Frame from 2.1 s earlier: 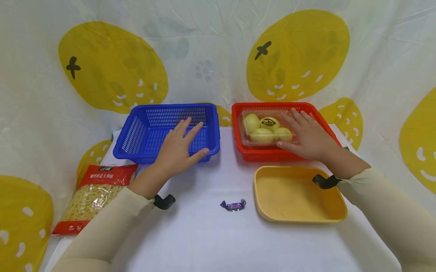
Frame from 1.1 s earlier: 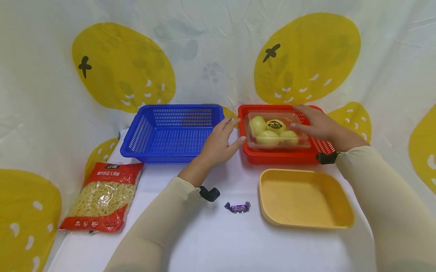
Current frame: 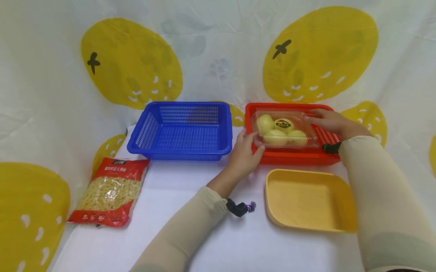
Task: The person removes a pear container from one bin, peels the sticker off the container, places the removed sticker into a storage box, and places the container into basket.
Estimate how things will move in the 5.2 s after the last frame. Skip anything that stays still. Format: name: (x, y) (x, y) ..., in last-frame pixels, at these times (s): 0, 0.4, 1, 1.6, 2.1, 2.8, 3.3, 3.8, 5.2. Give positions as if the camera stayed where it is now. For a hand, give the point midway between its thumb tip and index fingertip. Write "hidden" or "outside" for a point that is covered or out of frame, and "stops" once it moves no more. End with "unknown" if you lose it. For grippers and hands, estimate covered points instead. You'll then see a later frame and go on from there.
clear plastic container of pears: (284, 130) (284, 130) (284, 129) (287, 127) (287, 124) (296, 120) (298, 118) (293, 121) (260, 138)
black and gold fruit sticker: (283, 124) (283, 124) (282, 122) (283, 120) (283, 117) (292, 111) (295, 108) (290, 109) (257, 128)
left hand: (265, 139) (261, 139) (263, 139) (263, 139) (262, 137) (265, 130) (265, 127) (255, 128) (217, 142)
right hand: (314, 115) (308, 117) (307, 114) (309, 115) (311, 113) (325, 107) (330, 105) unknown

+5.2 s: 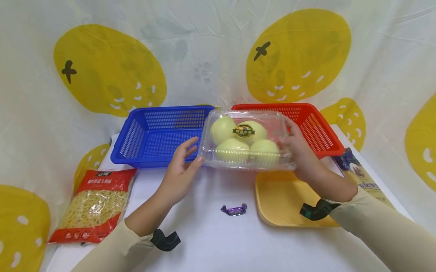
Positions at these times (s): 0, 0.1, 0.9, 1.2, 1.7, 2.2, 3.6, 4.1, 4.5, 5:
clear plastic container of pears: (247, 141) (244, 141) (218, 155) (211, 161) (199, 168) (182, 185) (168, 198) stops
black and gold fruit sticker: (243, 131) (241, 132) (216, 146) (209, 152) (197, 160) (180, 177) (165, 192) stops
left hand: (204, 147) (202, 148) (174, 168) (166, 175) (156, 182) (140, 195) (132, 203) (135, 204) stops
right hand: (285, 127) (283, 128) (259, 141) (251, 144) (239, 151) (223, 166) (203, 183) (204, 183) (203, 183) (194, 181)

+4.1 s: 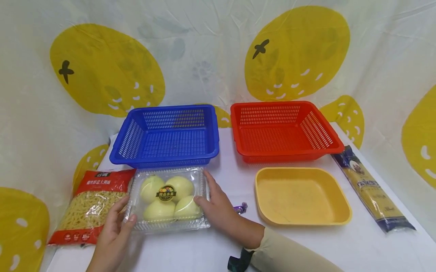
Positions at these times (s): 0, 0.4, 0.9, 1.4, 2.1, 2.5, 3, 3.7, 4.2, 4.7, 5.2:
black and gold fruit sticker: (166, 193) (166, 194) (166, 194) (166, 194) (166, 194) (163, 194) (162, 190) (168, 190) (173, 188) (185, 187) (197, 187)
right hand: (204, 182) (203, 183) (194, 181) (181, 194) (174, 199) (177, 193) (171, 189) (178, 185) (183, 184) (195, 182) (209, 181)

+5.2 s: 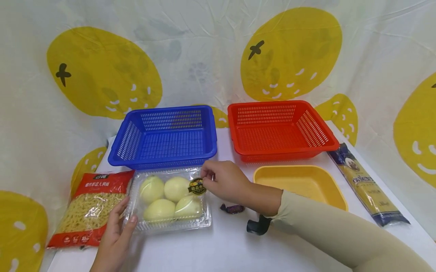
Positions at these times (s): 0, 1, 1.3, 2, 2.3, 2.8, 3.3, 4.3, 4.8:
black and gold fruit sticker: (197, 186) (241, 180) (256, 182) (277, 189) (278, 194) stops
left hand: (136, 205) (136, 206) (135, 206) (136, 206) (136, 206) (136, 206) (127, 198) (111, 165) (110, 156)
right hand: (208, 180) (252, 177) (267, 180) (287, 187) (288, 191) (286, 193) (280, 187) (254, 178) (237, 182)

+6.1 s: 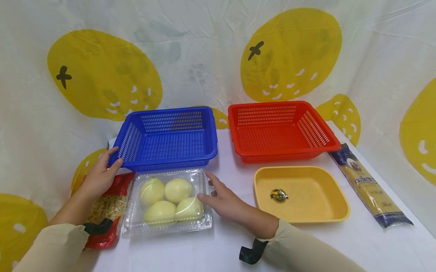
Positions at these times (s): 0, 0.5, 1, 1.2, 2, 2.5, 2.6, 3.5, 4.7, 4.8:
clear plastic container of pears: (169, 201) (169, 201) (169, 201) (169, 201) (169, 203) (169, 202) (169, 201) (173, 172) (172, 128) (173, 129)
right hand: (206, 183) (202, 181) (202, 182) (202, 182) (202, 187) (205, 184) (207, 182) (213, 150) (203, 111) (203, 111)

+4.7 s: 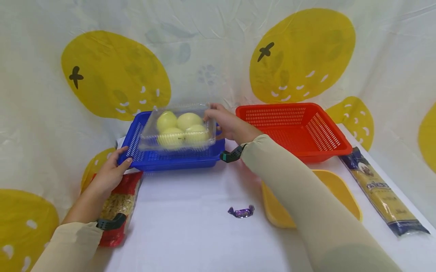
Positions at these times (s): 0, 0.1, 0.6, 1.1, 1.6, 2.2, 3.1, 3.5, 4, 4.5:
clear plastic container of pears: (180, 129) (181, 130) (178, 134) (175, 136) (172, 134) (166, 135) stops
right hand: (211, 112) (211, 112) (203, 116) (199, 118) (196, 117) (192, 119) (194, 120) (195, 122) (197, 121) (199, 115)

